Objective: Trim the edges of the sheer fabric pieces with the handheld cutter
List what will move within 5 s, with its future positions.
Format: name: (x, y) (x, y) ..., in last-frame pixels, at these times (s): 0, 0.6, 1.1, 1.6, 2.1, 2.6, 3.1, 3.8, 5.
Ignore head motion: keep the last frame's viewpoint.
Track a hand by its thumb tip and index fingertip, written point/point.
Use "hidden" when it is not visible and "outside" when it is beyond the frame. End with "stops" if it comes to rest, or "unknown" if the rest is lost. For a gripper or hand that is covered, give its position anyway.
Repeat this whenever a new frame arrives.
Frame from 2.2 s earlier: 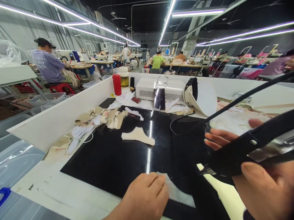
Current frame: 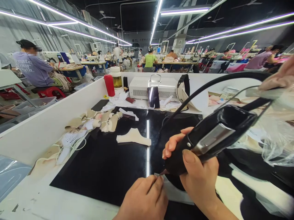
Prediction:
black handheld electric cutter: (212, 139) (205, 139) (251, 146) outside outside outside outside (223, 159) (198, 159)
sheer fabric piece: (167, 188) (165, 188) (164, 187) (167, 188) (162, 185) (162, 186) (162, 186) (156, 187) (149, 197)
left hand: (164, 191)/(165, 188) (164, 193)/(164, 190) (162, 195)/(165, 188) (176, 199)/(174, 189) (185, 209)/(182, 196) (190, 217)/(187, 203) (192, 216)/(187, 200) (139, 196)/(143, 188) (137, 210)/(140, 203)
right hand: (183, 146)/(183, 135) (178, 145)/(179, 134) (205, 157)/(206, 139) (248, 188)/(235, 157) (252, 191)/(244, 161) (243, 182)/(242, 160) (256, 192)/(245, 163) (186, 176)/(186, 151) (160, 173)/(165, 149)

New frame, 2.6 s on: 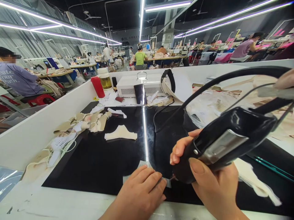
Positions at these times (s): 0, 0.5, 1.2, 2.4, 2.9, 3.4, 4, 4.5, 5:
black handheld electric cutter: (224, 144) (229, 147) (168, 138) (151, 141) (144, 141) (147, 147) (164, 126) (166, 130) (160, 132)
sheer fabric piece: (146, 173) (147, 173) (141, 174) (134, 183) (133, 183) (130, 184) (142, 175) (146, 174) (145, 176)
left hand: (168, 194)/(166, 183) (169, 192)/(167, 180) (127, 185)/(130, 177) (123, 195)/(127, 189) (122, 194)/(127, 189) (120, 191)/(125, 184) (126, 177)/(133, 173) (136, 194)/(147, 167) (137, 203)/(148, 165)
right hand: (188, 154)/(192, 138) (193, 159)/(192, 140) (143, 155)/(149, 137) (126, 157)/(134, 138) (119, 158)/(129, 140) (123, 162)/(131, 144) (141, 137)/(154, 121) (139, 142)/(152, 124) (141, 140)/(151, 127)

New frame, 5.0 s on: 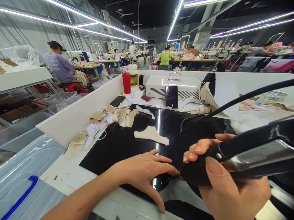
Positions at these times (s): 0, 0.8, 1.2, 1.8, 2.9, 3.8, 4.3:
black handheld electric cutter: (246, 153) (260, 175) (281, 167) (292, 161) outside outside outside
sheer fabric piece: (179, 189) (170, 194) (177, 181) (173, 177) (172, 182) (173, 184) (182, 177)
left hand: (168, 217)/(183, 179) (166, 219)/(184, 178) (166, 200)/(172, 188) (178, 191)/(181, 170) (185, 218)/(186, 176) outside/(186, 178) (172, 180)/(176, 183)
right hand: (205, 154)/(218, 140) (203, 175)/(207, 152) (222, 164)/(232, 145) (230, 156)/(243, 143) (226, 168)/(241, 151) (238, 186)/(245, 165) (263, 166)/(282, 152)

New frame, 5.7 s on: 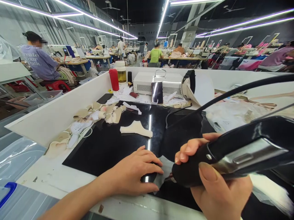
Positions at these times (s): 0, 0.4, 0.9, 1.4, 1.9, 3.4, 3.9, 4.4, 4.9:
black handheld electric cutter: (239, 154) (236, 165) (262, 152) (267, 146) (275, 146) (253, 127) stops
sheer fabric piece: (165, 169) (164, 168) (164, 167) (165, 166) (166, 166) (162, 165) (152, 160) (136, 125) (136, 125)
left hand: (157, 193)/(167, 177) (158, 194)/(167, 177) (159, 195)/(167, 174) (164, 200)/(172, 174) (161, 198)/(170, 174) (158, 163)/(160, 156) (151, 153)/(150, 153) (137, 123)/(135, 116) (135, 122)/(136, 116)
right hand: (197, 155)/(206, 140) (198, 165)/(205, 146) (219, 149)/(233, 136) (212, 145)/(226, 134) (220, 142)/(235, 131) (227, 162)/(245, 158) (160, 155)/(158, 156) (142, 126)/(141, 126) (142, 125)/(141, 128)

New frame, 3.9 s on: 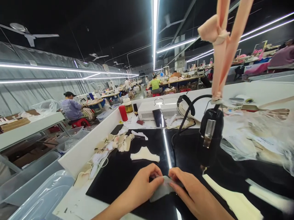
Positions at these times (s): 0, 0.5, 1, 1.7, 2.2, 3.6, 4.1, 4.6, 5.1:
sheer fabric piece: (164, 187) (145, 151) stops
sheer fabric piece: hidden hidden hidden hidden hidden (245, 164) outside outside (191, 217)
left hand: (163, 180)/(162, 180) (145, 149)/(143, 142) (144, 149)/(144, 142) (143, 151)/(144, 144) (164, 179)/(170, 178) outside (219, 195)/outside outside/(213, 218) (193, 202)/(184, 201)
right hand: (171, 180)/(169, 183) (150, 151)/(150, 152) (150, 151)/(150, 154) (152, 155)/(151, 157) unknown

